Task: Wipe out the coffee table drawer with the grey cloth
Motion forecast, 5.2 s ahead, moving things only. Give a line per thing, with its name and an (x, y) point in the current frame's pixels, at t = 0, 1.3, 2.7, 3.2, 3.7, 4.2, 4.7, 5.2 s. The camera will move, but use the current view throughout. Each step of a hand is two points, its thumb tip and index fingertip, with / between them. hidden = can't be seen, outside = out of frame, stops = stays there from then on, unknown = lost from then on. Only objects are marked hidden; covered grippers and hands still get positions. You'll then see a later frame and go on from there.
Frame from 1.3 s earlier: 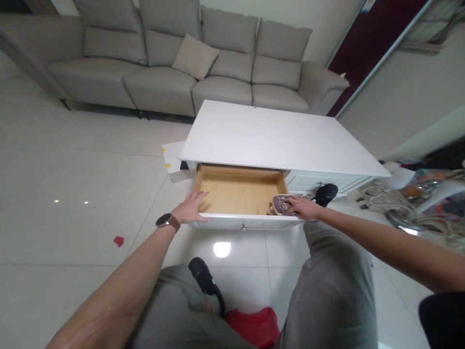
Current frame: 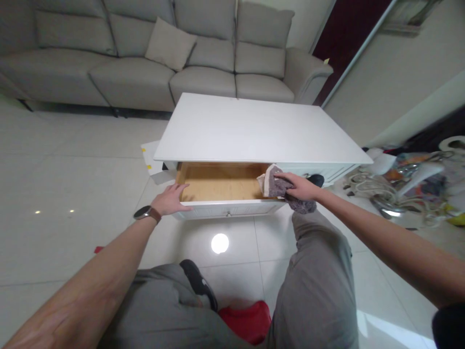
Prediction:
grey cloth: (282, 187) (204, 200) (270, 188) (270, 189) (270, 188) (251, 188) (211, 189) (191, 189)
left hand: (193, 208)/(189, 185) (175, 202)/(175, 202) (181, 187)/(176, 190) (180, 189)/(174, 185) (180, 190)/(174, 198) (179, 190)/(176, 195) (169, 207)/(173, 192) (160, 196)/(167, 185)
right hand: (287, 191)/(274, 178) (187, 211)/(188, 197) (261, 192)/(265, 183) (261, 192)/(265, 182) (261, 192)/(265, 182) (240, 194)/(243, 184) (195, 199)/(199, 184) (176, 198)/(176, 185)

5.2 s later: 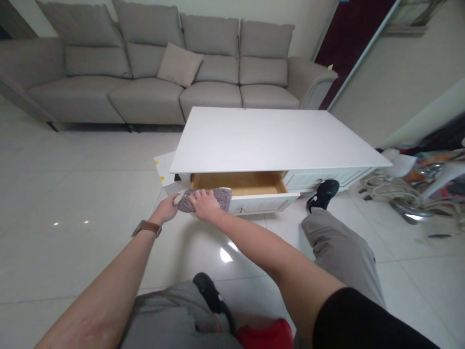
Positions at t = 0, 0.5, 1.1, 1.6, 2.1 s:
grey cloth: (206, 200) (266, 198) (289, 196) (258, 198) (199, 202)
left hand: (177, 208)/(182, 197) (201, 206)/(205, 201) (199, 209)/(205, 200) (180, 210)/(188, 193) (161, 206)/(165, 191)
right hand: (193, 210)/(192, 196) (261, 207)/(259, 191) (281, 201)/(283, 190) (246, 205)/(249, 194) (183, 206)/(176, 197)

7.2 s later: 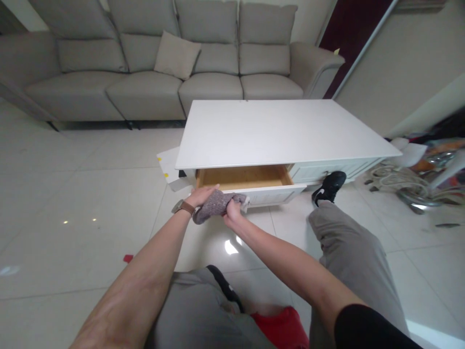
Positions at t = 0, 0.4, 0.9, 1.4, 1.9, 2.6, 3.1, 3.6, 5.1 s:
grey cloth: (217, 205) (245, 197) (281, 188) (216, 192) (212, 197) (199, 200) (199, 197) (195, 208) (207, 216)
left hand: (219, 187)/(219, 189) (221, 188)/(220, 190) (220, 189)/(219, 192) (205, 180)/(207, 172) (237, 204)/(231, 185) (194, 193)/(197, 185) (207, 193)/(193, 187) (195, 206)/(192, 200) (207, 211)/(201, 206)

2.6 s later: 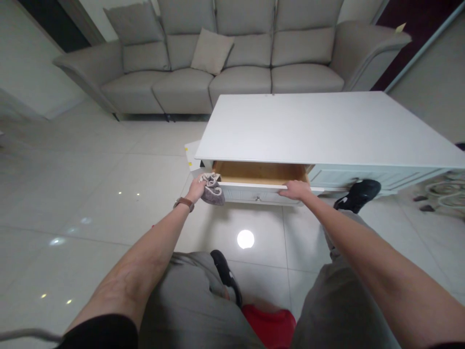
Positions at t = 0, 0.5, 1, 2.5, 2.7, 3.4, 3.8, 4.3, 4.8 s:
grey cloth: (211, 189) (212, 187) (208, 195) (219, 205) (218, 200) (213, 182) (251, 185) (260, 195) (260, 194)
left hand: (208, 182)/(211, 175) (219, 184)/(208, 177) (208, 194)/(206, 188) (218, 200)/(214, 195) unknown

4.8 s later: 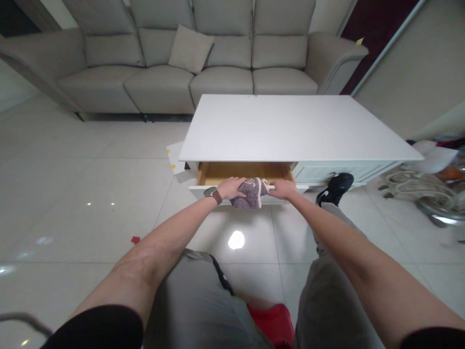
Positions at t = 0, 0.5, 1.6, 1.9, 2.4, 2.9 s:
grey cloth: (248, 193) (244, 196) (290, 192) (289, 193) (253, 189) (258, 188)
left hand: (247, 197)/(247, 182) (243, 197)/(246, 183) (218, 194)/(213, 189) stops
right hand: (267, 192)/(269, 187) (242, 196)/(239, 173) (283, 198)/(283, 183) (283, 197)/(281, 184) (245, 197)/(244, 184) (258, 196)/(250, 182)

